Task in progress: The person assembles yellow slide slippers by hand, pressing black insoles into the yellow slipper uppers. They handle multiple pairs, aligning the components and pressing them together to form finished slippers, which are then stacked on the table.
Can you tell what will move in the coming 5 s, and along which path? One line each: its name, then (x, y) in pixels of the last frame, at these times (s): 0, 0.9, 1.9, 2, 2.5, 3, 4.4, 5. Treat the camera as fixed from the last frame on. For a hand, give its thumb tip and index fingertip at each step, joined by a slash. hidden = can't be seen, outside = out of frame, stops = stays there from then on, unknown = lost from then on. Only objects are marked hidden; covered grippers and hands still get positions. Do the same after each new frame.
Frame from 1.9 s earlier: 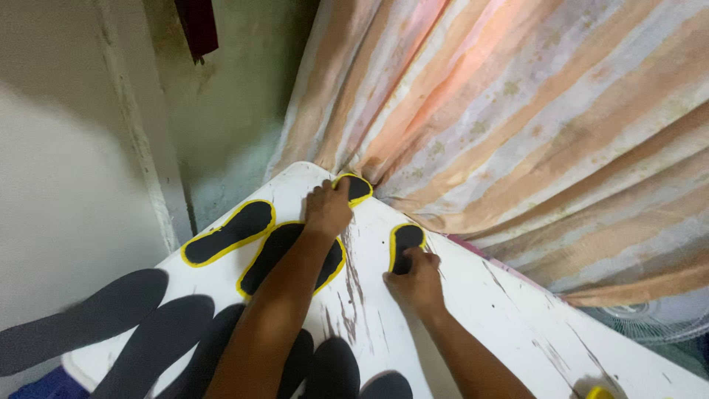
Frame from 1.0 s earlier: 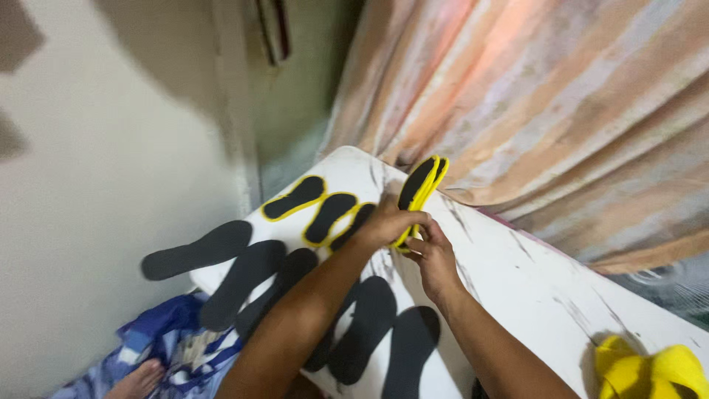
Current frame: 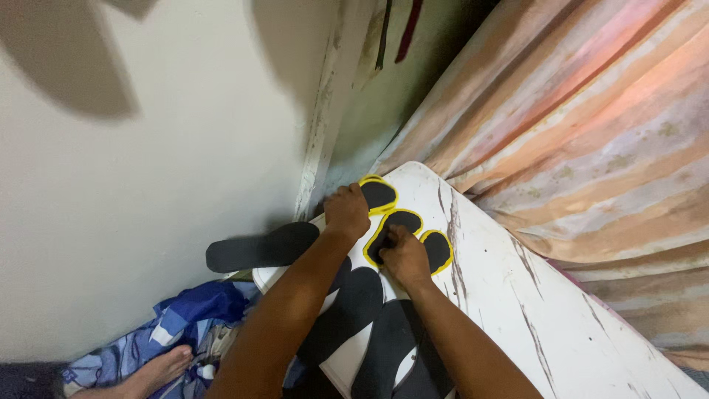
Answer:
yellow sole with black insole: (366, 199) (393, 208) (437, 248) (437, 248) (466, 234) (602, 327) outside outside
yellow sole with black insole: (368, 206) (396, 216) (440, 255) (441, 256) (470, 244) hidden hidden hidden
yellow sole with black insole: (368, 182) (394, 192) hidden hidden (529, 280) hidden hidden hidden
yellow sole with black insole: (390, 233) (401, 226) hidden hidden (479, 256) hidden hidden hidden
yellow sole with black insole: (430, 255) (430, 255) (446, 265) (444, 265) (477, 258) (621, 346) outside outside
left hand: (361, 213)/(350, 191) (399, 229)/(373, 195) (437, 281)/(427, 224) (438, 283)/(428, 223) (475, 267)/(459, 222) (566, 351)/(579, 283) outside outside
right hand: (383, 253)/(391, 227) (413, 236)/(419, 218) (457, 261)/(456, 255) (461, 263)/(461, 256) (482, 265)/(472, 258) (584, 366)/(590, 326) outside outside

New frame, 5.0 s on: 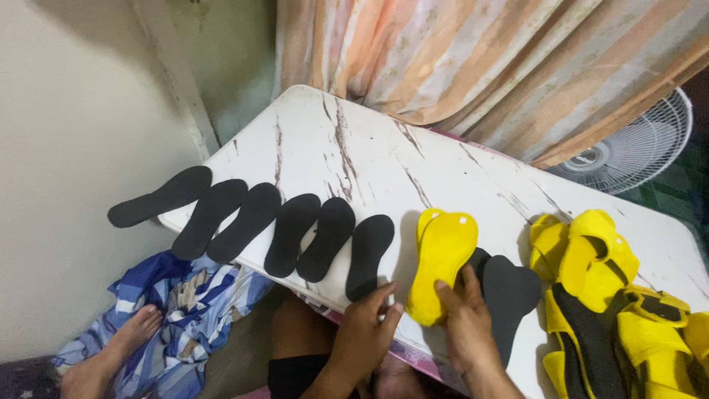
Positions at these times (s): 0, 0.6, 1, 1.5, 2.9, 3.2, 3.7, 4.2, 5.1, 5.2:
yellow sole with black insole: (432, 262) (420, 272) (410, 269) (402, 259) (402, 259) (402, 259) (402, 259) (402, 259) hidden hidden
yellow sole with black insole: (442, 266) (428, 277) (417, 271) (403, 256) stops
black insole: (209, 218) (209, 218) (209, 218) (209, 218) (209, 218) (209, 218) (209, 218) (221, 210) (331, 185) (325, 183)
black insole: (245, 223) (245, 223) (245, 223) (245, 223) (265, 187) (281, 200) (315, 191) (331, 202) (357, 184) (353, 183)
black insole: (369, 256) (373, 243) (385, 218) (347, 230) (286, 195) (304, 207) (337, 198) (337, 208) (370, 189) (370, 187)
left hand: (401, 305)/(395, 284) (383, 284)/(360, 255) (373, 267)/(353, 241) (346, 266)/(328, 241) (254, 238)/(240, 208) (269, 245)/(259, 220) (311, 254)/(282, 211) (233, 228)/(215, 207) (292, 196)/(301, 174) (251, 194)/(258, 168)
right hand: (441, 282)/(458, 263) (417, 300)/(430, 276) (410, 293)/(428, 270) (387, 283)/(429, 246) (275, 227)/(295, 200) (280, 233)/(315, 211) (309, 223)/(329, 203) (323, 228)/(348, 189) (345, 202)/(348, 176) (345, 202)/(345, 176)

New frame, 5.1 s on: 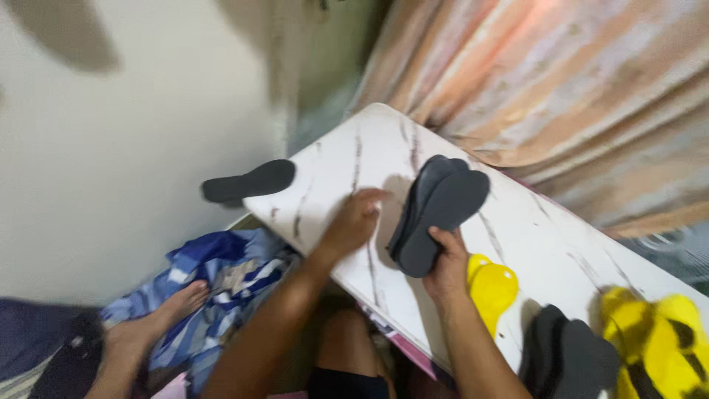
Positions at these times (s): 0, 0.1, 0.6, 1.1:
black insole: (249, 183) (249, 183) (278, 167) (341, 161)
black insole: (423, 211) (418, 207) (391, 196) (359, 159)
black insole: (431, 212) (426, 209) (399, 196) (373, 163)
black insole: (444, 219) (444, 218) (416, 204) (391, 178)
left hand: (373, 210)/(386, 191) (330, 198)/(340, 174) (294, 181)/(272, 142) (333, 163)/(339, 148)
right hand: (432, 229)/(435, 204) (433, 230)/(432, 203) (407, 221)/(406, 190) (377, 206)/(383, 167)

